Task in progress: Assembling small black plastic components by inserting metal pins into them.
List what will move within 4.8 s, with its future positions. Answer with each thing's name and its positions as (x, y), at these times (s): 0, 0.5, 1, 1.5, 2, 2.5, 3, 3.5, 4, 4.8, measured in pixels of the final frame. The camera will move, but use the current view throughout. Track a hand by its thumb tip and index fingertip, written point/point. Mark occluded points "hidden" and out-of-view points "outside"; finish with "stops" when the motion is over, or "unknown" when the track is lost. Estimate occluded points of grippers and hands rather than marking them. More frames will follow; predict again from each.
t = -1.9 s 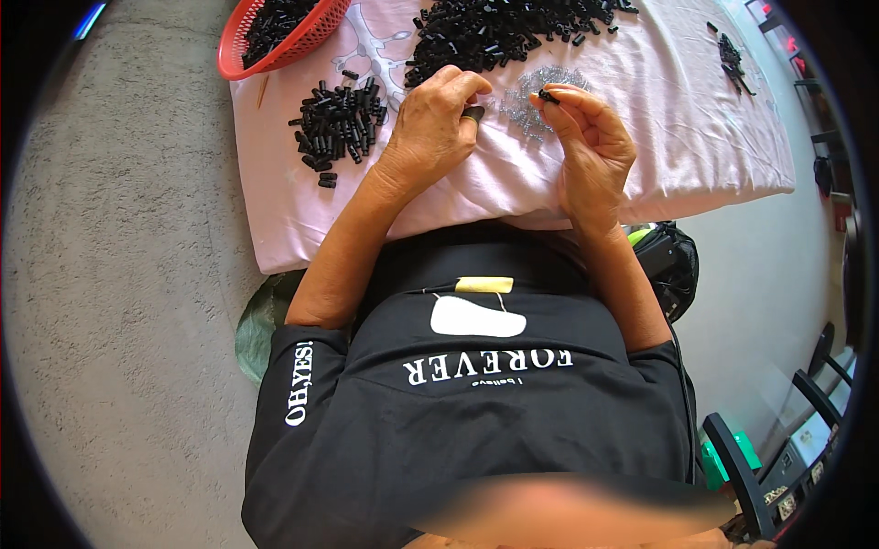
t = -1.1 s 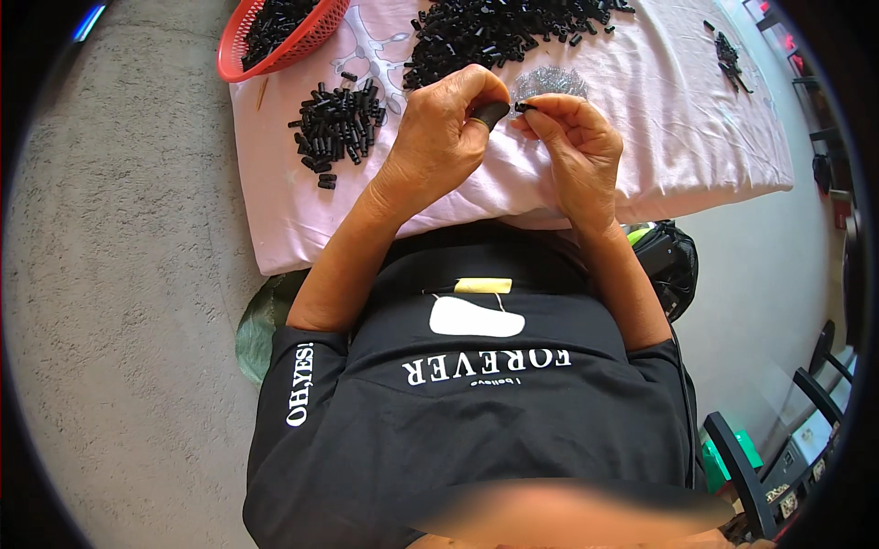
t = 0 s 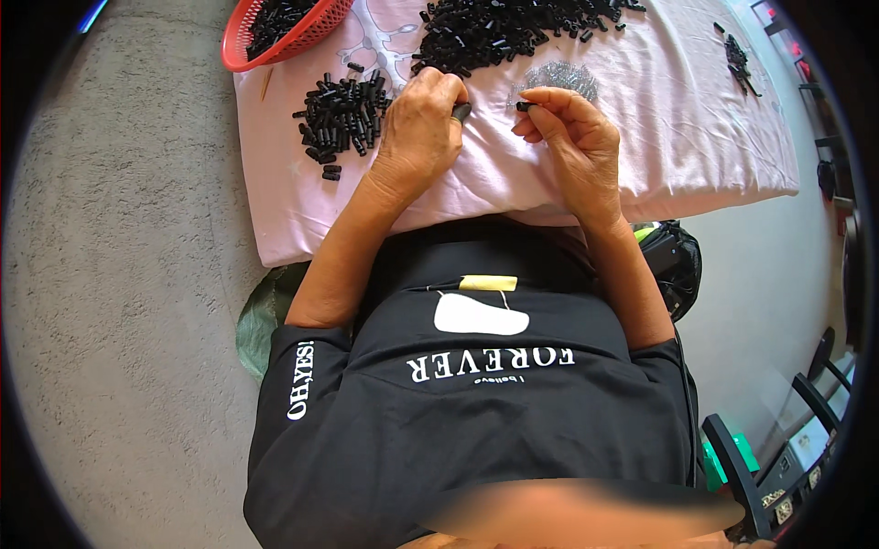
small black plastic piece: (525, 106) (523, 106) (523, 110) (521, 112) (519, 124) (533, 119) (522, 129) (517, 136) (515, 139) (522, 146)
small black plastic piece: hidden (491, 97) (507, 110) (510, 116) (511, 128) (523, 123) (515, 133) (506, 144) (508, 149) (520, 154)
left hand: (446, 111)/(459, 98) (492, 112)/(494, 94) (499, 120)/(503, 105) (493, 129)/(503, 116) (470, 138)/(498, 126) (495, 136)/(511, 121) (479, 141)/(500, 132) (479, 146)/(505, 123) (489, 152)/(524, 124) (508, 163)/(527, 130)
right hand: (531, 111)/(523, 97) (530, 112)/(525, 96) (530, 115)/(525, 98) (531, 117)/(523, 105) (531, 125)/(520, 114) (536, 124)/(531, 108) (534, 131)/(526, 118) (525, 134)/(521, 101) (523, 133)/(519, 88) (525, 143)/(516, 106)

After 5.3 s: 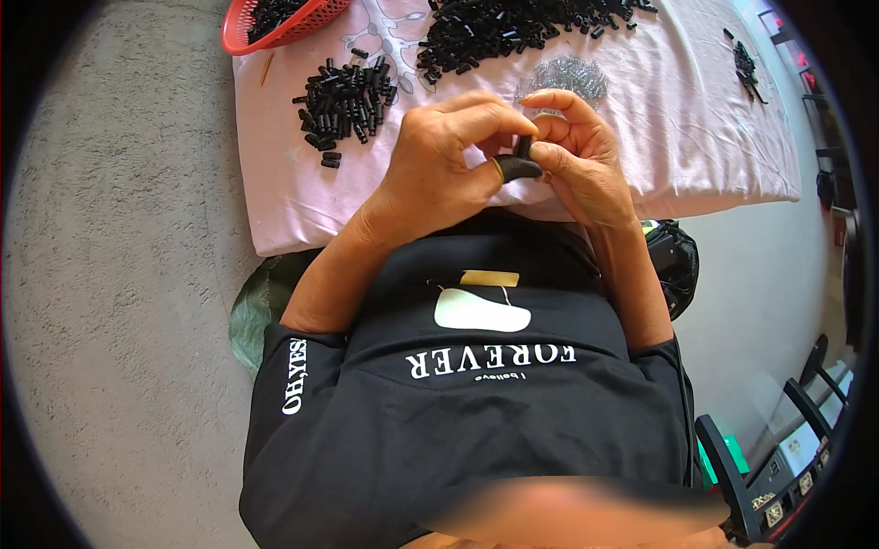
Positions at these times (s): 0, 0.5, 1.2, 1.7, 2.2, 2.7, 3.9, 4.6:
small black plastic piece: hidden hidden hidden hidden hidden hidden (501, 79) (526, 114)
left hand: (498, 150)/(523, 127) (374, 116)/(385, 89) (354, 109)/(365, 82) (422, 89)/(429, 71) (452, 101)/(452, 88) (452, 69)/(466, 56) (476, 83)/(492, 70) (511, 115)/(521, 98)
right hand: (532, 143)/(522, 99) (570, 111)/(550, 83) (577, 103)/(560, 86) (588, 100)/(580, 86) (598, 98)/(592, 83) (605, 94)/(602, 74) (545, 100)/(549, 80) (533, 107)/(533, 100)

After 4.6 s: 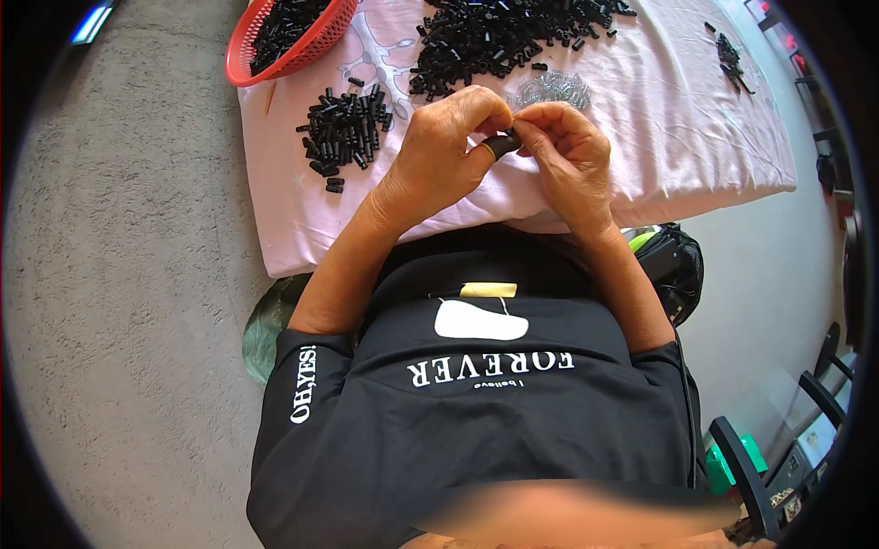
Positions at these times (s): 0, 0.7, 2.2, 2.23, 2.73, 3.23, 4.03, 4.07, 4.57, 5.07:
small black plastic piece: (512, 132) (562, 101) (478, 143) (477, 143) (483, 139) (509, 112) (504, 117) (503, 118) (491, 136) (479, 153)
small black plastic piece: hidden hidden hidden hidden (445, 119) (448, 121) (458, 118) (458, 118) (458, 118) (511, 104)
left hand: (498, 134)/(506, 116) (497, 66)/(522, 53) (444, 98)/(466, 80) (445, 96)/(468, 78) (407, 107)/(429, 87) (427, 130)/(442, 114) (438, 71)/(452, 59) (439, 63)/(453, 52) (453, 60)/(459, 46) (486, 128)/(494, 114)
right hand: (519, 124)/(519, 117) (559, 113)/(566, 92) (496, 141)/(482, 135) (496, 141)/(481, 135) (498, 137)/(486, 132) (515, 120)/(512, 109) (510, 125)/(504, 114) (510, 125)/(504, 115) (479, 150)/(481, 142) (488, 138)/(500, 119)

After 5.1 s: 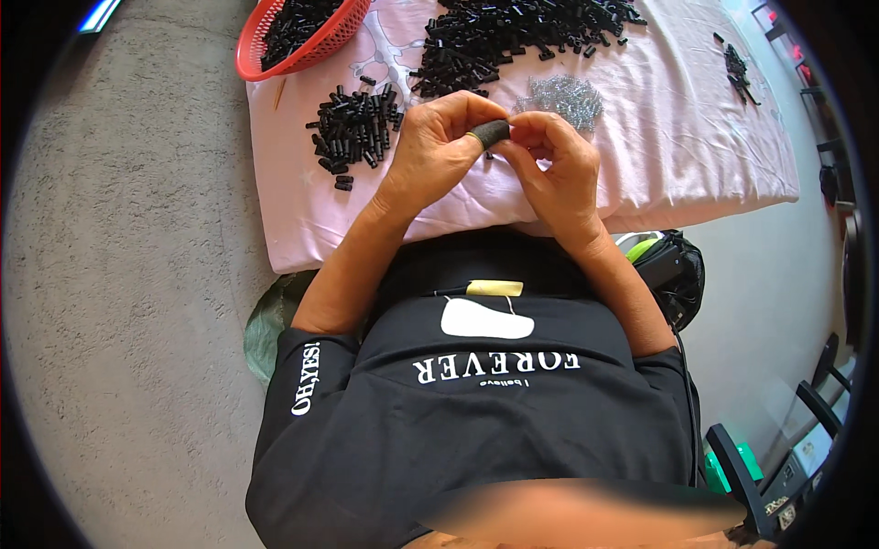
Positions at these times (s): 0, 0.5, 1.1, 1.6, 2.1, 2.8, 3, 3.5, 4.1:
small black plastic piece: (524, 108) (582, 99) (566, 108) (559, 112) (551, 120) (538, 128) (540, 128) (534, 129) (531, 131)
left hand: (498, 131)/(506, 117) (495, 117)/(508, 107) (490, 109)/(507, 99) (488, 106)/(499, 95) (501, 122)/(516, 105) (509, 126)/(520, 111) (496, 121)/(510, 106) (502, 130)/(517, 114) (480, 130)/(485, 117)
right hand: (499, 141)/(512, 123) (585, 111)/(588, 99) (570, 116)/(567, 101) (561, 120)/(556, 105) (547, 128)/(548, 111) (540, 135)/(542, 122) (540, 131)/(538, 121) (538, 134)/(530, 120) (537, 135)/(528, 124)

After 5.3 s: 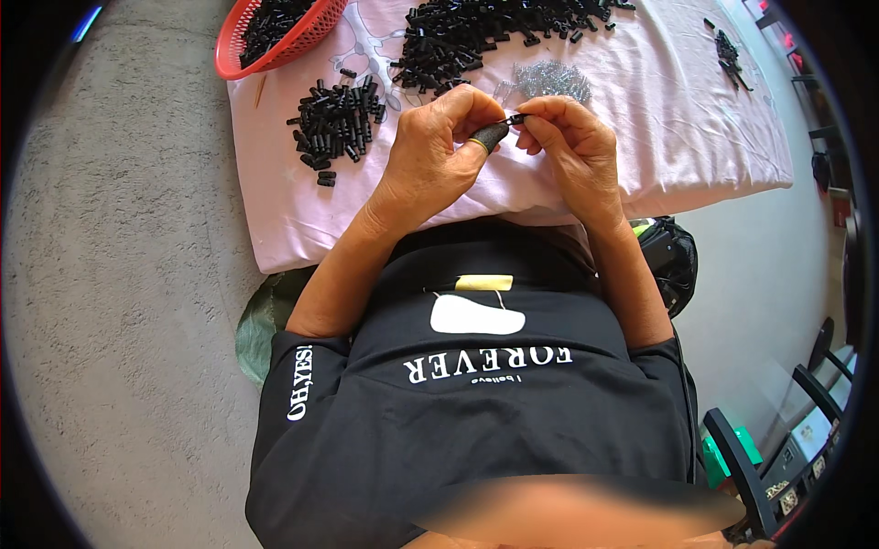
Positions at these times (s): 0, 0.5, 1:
small black plastic piece: (505, 124) (512, 127) (523, 132)
left hand: (495, 135)/(497, 119) (499, 136)/(503, 127) (507, 143)/(519, 133)
right hand: (528, 120)/(517, 111) (531, 123)/(520, 114) (544, 125)/(534, 115)

